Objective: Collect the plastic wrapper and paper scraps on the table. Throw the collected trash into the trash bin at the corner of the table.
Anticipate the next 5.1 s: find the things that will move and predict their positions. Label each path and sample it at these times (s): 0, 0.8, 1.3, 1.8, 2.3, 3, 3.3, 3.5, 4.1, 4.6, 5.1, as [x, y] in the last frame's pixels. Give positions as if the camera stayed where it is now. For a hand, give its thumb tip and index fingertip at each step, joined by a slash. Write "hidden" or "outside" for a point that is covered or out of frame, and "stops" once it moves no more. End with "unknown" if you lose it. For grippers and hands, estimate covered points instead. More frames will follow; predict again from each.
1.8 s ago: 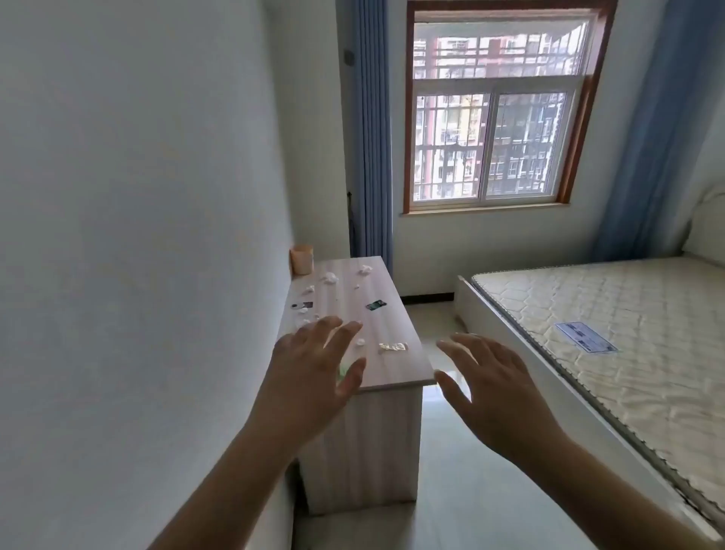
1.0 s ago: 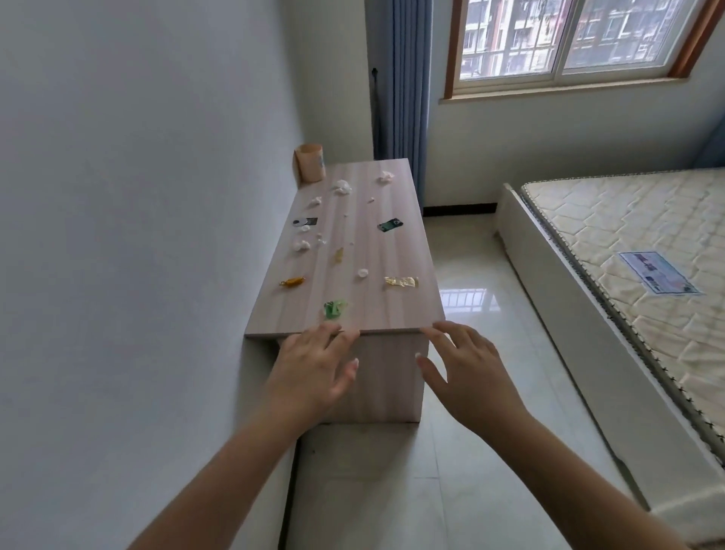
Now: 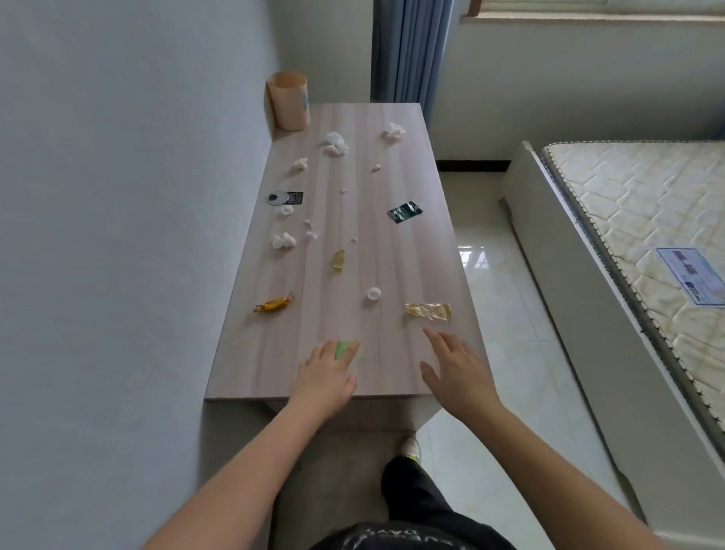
gold foil wrapper: [428, 310] [412, 309] hidden hidden hidden hidden hidden hidden hidden hidden hidden
orange candy wrapper: [274, 304] [274, 304] [274, 304] [290, 296] [282, 298] [294, 275] [316, 272] [346, 272] [551, 325] [689, 356] [660, 270]
yellowish wrapper strip: [339, 260] [339, 260] [339, 260] [339, 260] [339, 260] [351, 259] [367, 284] [401, 292] hidden hidden hidden
left hand: [353, 372]/[355, 338] [344, 357]/[336, 349] [294, 324]/[296, 321] [285, 293]/[270, 285] [284, 298]/[274, 300] [294, 280]/[285, 281] [317, 279]/[308, 281] [345, 280]/[333, 281] [556, 333]/[540, 324] [698, 366]/[679, 351] [668, 275]/[663, 263]
right hand: [420, 359]/[428, 325] [416, 314]/[418, 308] [406, 303]/[399, 302] [360, 285]/[375, 282] [363, 276]/[362, 270] [343, 271]/[348, 272] [374, 285]/[371, 277] [402, 294]/[401, 289] [629, 373]/[624, 373] outside outside

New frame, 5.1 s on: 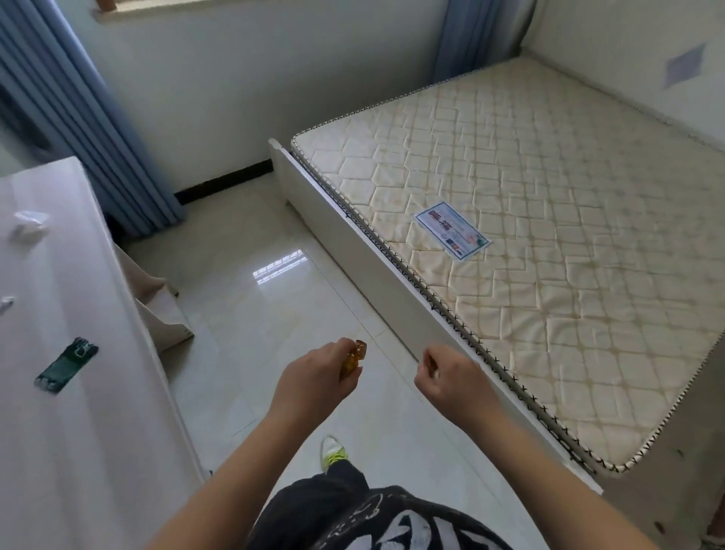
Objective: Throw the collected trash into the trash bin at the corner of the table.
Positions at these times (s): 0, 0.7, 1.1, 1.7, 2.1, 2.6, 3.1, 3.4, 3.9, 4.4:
orange candy wrapper: [355, 357] [229, 227] [186, 165] [61, 168] outside outside outside outside outside outside
left hand: [360, 367]/[353, 350] [233, 235]/[231, 216] [193, 166]/[191, 167] [66, 165]/[66, 179] outside outside outside outside outside outside
right hand: [424, 365]/[432, 372] [298, 216]/[296, 217] [240, 146]/[251, 146] [117, 135]/[124, 127] [29, 131]/[42, 127] outside outside outside outside outside

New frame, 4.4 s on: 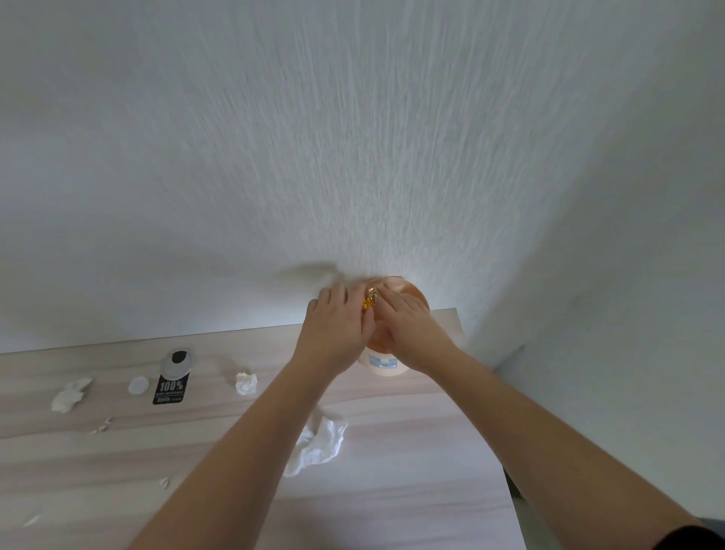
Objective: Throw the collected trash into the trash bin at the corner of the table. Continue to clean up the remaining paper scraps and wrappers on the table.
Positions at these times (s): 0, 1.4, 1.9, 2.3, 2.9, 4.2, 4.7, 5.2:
crumpled white tissue: outside outside outside [329, 498] hidden hidden hidden hidden
long crumpled white tissue: [317, 445] [317, 445] [317, 445] [317, 445] [299, 447] [174, 485] [258, 438] [383, 353]
dark green packet: outside outside outside outside outside outside [163, 513] hidden
left hand: [365, 307]/[357, 296] outside/[296, 508] outside outside/[220, 549] outside outside [170, 499]/[156, 514] [318, 383]/[330, 374]
right hand: [378, 326]/[372, 298] outside outside [336, 495]/[327, 501] [281, 470]/[310, 434] [158, 493]/[170, 489] [235, 445]/[248, 442] [362, 350]/[370, 350]

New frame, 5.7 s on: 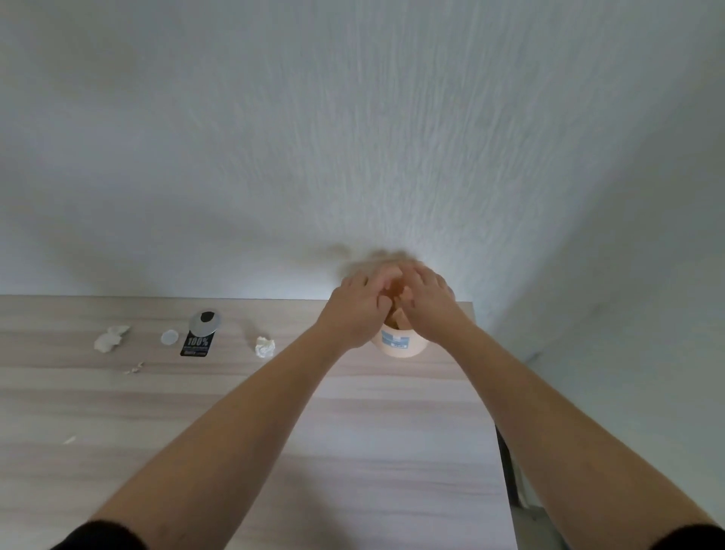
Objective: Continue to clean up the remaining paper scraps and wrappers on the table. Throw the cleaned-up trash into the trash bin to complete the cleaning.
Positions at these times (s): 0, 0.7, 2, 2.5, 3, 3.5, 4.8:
left hand: [380, 294]/[390, 282] [414, 309]/[428, 279] outside outside outside [19, 459]/[35, 414] [116, 378]/[143, 354]
right hand: [408, 298]/[403, 267] [467, 340]/[459, 302] outside outside outside/[33, 504] [79, 450]/[103, 411] [228, 358]/[227, 350]

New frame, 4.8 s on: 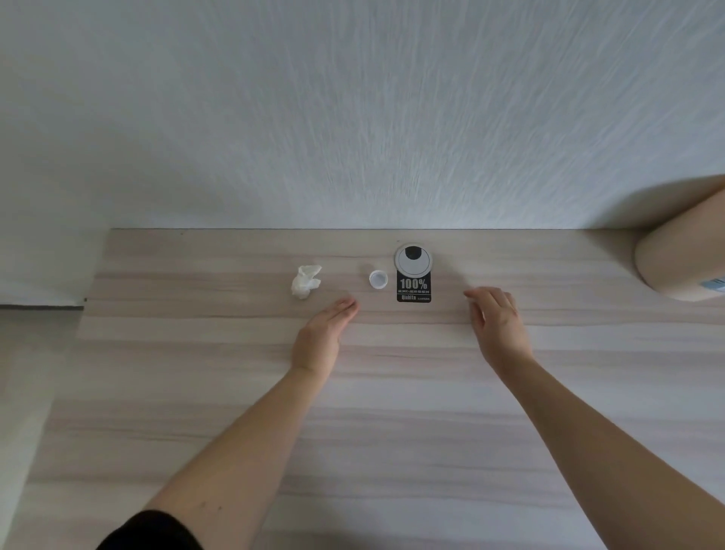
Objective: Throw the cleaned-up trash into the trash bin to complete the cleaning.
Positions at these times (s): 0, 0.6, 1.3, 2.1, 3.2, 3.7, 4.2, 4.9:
crumpled white paper wad: [305, 281] [305, 281] [305, 281] [305, 281] [325, 311] [403, 389] outside outside
left hand: [327, 330]/[353, 301] [294, 328]/[297, 300] [281, 352]/[286, 355] [297, 378]/[284, 389] [322, 311]/[321, 318] [394, 387]/[394, 392] outside outside
right hand: [475, 305]/[468, 296] [371, 289]/[379, 282] [358, 297]/[365, 302] [346, 316]/[357, 320] [409, 374]/[401, 370] [490, 475]/[477, 468] outside outside

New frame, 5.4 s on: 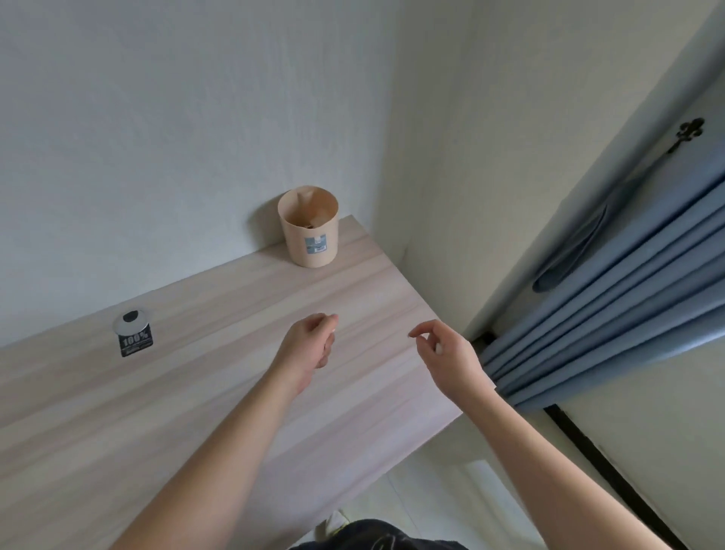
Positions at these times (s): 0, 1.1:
left hand: [334, 321]/[325, 337] [297, 200]/[299, 205]
right hand: [422, 338]/[412, 339] [320, 189]/[314, 188]

